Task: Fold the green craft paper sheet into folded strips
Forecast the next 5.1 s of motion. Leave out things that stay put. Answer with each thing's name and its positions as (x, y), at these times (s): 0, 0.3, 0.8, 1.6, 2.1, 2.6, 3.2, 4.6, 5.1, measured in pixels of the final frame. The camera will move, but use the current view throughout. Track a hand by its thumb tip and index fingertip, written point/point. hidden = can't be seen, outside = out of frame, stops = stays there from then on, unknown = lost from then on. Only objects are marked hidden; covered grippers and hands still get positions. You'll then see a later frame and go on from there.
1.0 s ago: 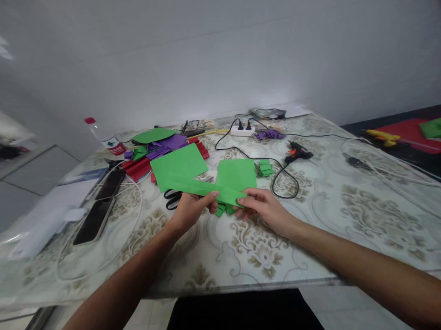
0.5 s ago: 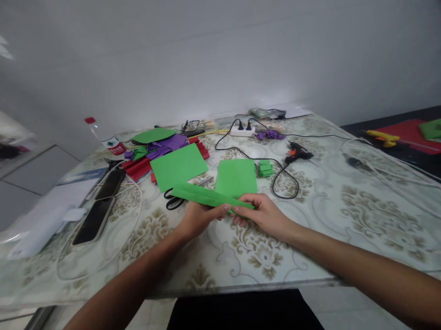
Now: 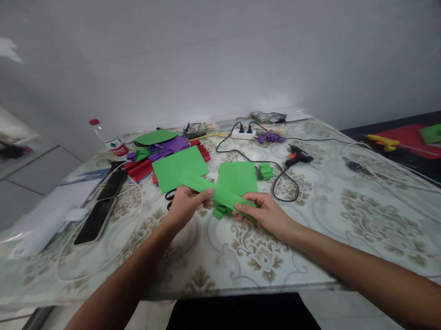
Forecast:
folded green paper strip: (217, 194) (220, 196) (237, 218) (242, 236) (244, 237) (242, 234) (232, 217) (242, 231) (244, 226)
left hand: (213, 191)/(208, 204) (211, 188)/(206, 199) (227, 205)/(221, 214) (227, 204)/(220, 211) (224, 199)/(219, 215) (227, 203)/(219, 211) (229, 208)/(224, 213) (229, 201)/(220, 209) (225, 196)/(219, 205)
right hand: (234, 205)/(236, 211) (233, 209)/(236, 214) (229, 215)/(229, 229) (228, 218)/(224, 226) (227, 221)/(225, 228) (227, 221)/(226, 226) (227, 223)/(224, 225) (227, 217)/(231, 212) (228, 218)/(234, 213)

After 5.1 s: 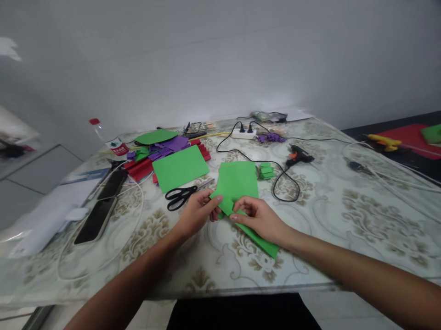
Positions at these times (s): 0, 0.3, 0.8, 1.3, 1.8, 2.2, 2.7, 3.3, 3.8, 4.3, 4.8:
folded green paper strip: (245, 226) (244, 227) (231, 214) (210, 197) (209, 192) (228, 211) (234, 217) (234, 223) (235, 218) (234, 220) (246, 237)
left hand: (226, 196)/(219, 205) (225, 195)/(218, 206) (216, 190)/(210, 199) (189, 175)/(183, 187) (185, 172)/(179, 184) (212, 185)/(206, 193) (230, 205)/(222, 211) (204, 182)/(202, 190) (233, 212)/(227, 215) (216, 193)/(210, 199) (226, 201)/(218, 208)
right hand: (229, 218)/(234, 213) (229, 217)/(234, 214) (228, 216)/(234, 223) (230, 215)/(235, 221) (233, 214)/(240, 221) (229, 217)/(236, 207) (228, 220)/(238, 227) (228, 224)/(245, 229) (229, 218)/(238, 224) (227, 220)/(243, 225) (228, 217)/(236, 224)

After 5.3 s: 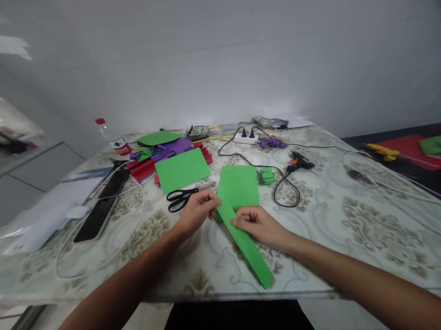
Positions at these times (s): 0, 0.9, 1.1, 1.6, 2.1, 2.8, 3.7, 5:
folded green paper strip: (241, 237) (214, 205) (212, 203) (211, 203) (229, 221) (241, 249) (252, 248) (223, 245)
left hand: (223, 201)/(216, 206) (194, 179)/(189, 187) (192, 177)/(185, 185) (190, 176)/(186, 184) (211, 186)/(208, 193) (233, 206)/(224, 213) (229, 204)/(224, 211) (237, 212)/(229, 218)
right hand: (229, 221)/(241, 229) (228, 226)/(240, 231) (228, 225)/(238, 230) (229, 224)/(238, 230) (228, 225)/(239, 229) (228, 227)/(243, 231) (237, 217)/(234, 216) (235, 212)/(240, 216)

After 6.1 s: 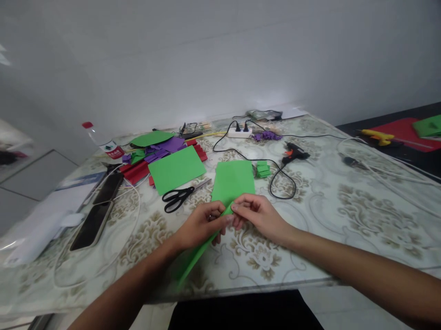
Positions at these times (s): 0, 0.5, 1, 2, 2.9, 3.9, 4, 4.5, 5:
left hand: (234, 218)/(226, 224) (230, 211)/(228, 221) stops
right hand: (230, 206)/(232, 212) (232, 209)/(233, 203) (232, 213)/(231, 205) (231, 214)/(230, 210) (231, 215)/(230, 208) (231, 216)/(230, 212) stops

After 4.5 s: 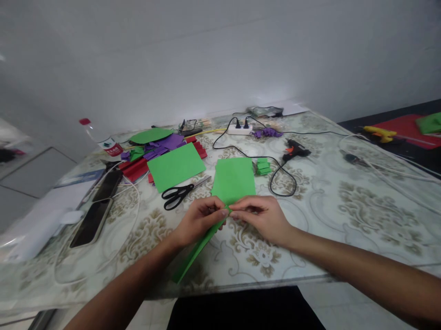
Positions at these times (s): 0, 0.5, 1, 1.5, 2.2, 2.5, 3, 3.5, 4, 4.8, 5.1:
folded green paper strip: (204, 241) (204, 240) (205, 251) (205, 248) (205, 255) (209, 242) (214, 216) stops
left hand: (230, 211)/(224, 218) (229, 208)/(223, 215) (228, 207)/(224, 216) (228, 206)/(225, 213) (230, 214)/(226, 220) (230, 212)/(226, 218) (228, 212)/(233, 203) (228, 211)/(228, 209) (228, 209)/(227, 212) stops
right hand: (230, 214)/(229, 211) (229, 211)/(230, 211) (229, 212)/(232, 215) (230, 209)/(233, 212) (228, 210)/(231, 212) (232, 202)/(233, 206) (233, 198)/(234, 200) (231, 203)/(231, 200) (230, 207)/(231, 205) (228, 210)/(229, 210) (228, 208)/(229, 210)

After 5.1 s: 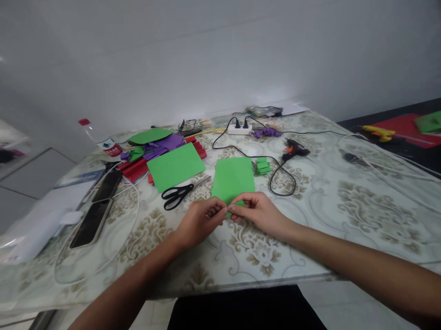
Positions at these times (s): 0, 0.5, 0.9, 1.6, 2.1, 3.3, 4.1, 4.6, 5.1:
folded green paper strip: (212, 217) (214, 217) (214, 217) (214, 217) (214, 215) (221, 211) (219, 220) stops
right hand: (227, 208)/(229, 210) (228, 206)/(229, 209) (226, 210)/(230, 211) (228, 207)/(231, 207) (229, 203)/(232, 204) (230, 202)/(232, 200) (230, 203)/(233, 198) (229, 202)/(232, 203) (231, 202)/(233, 210)

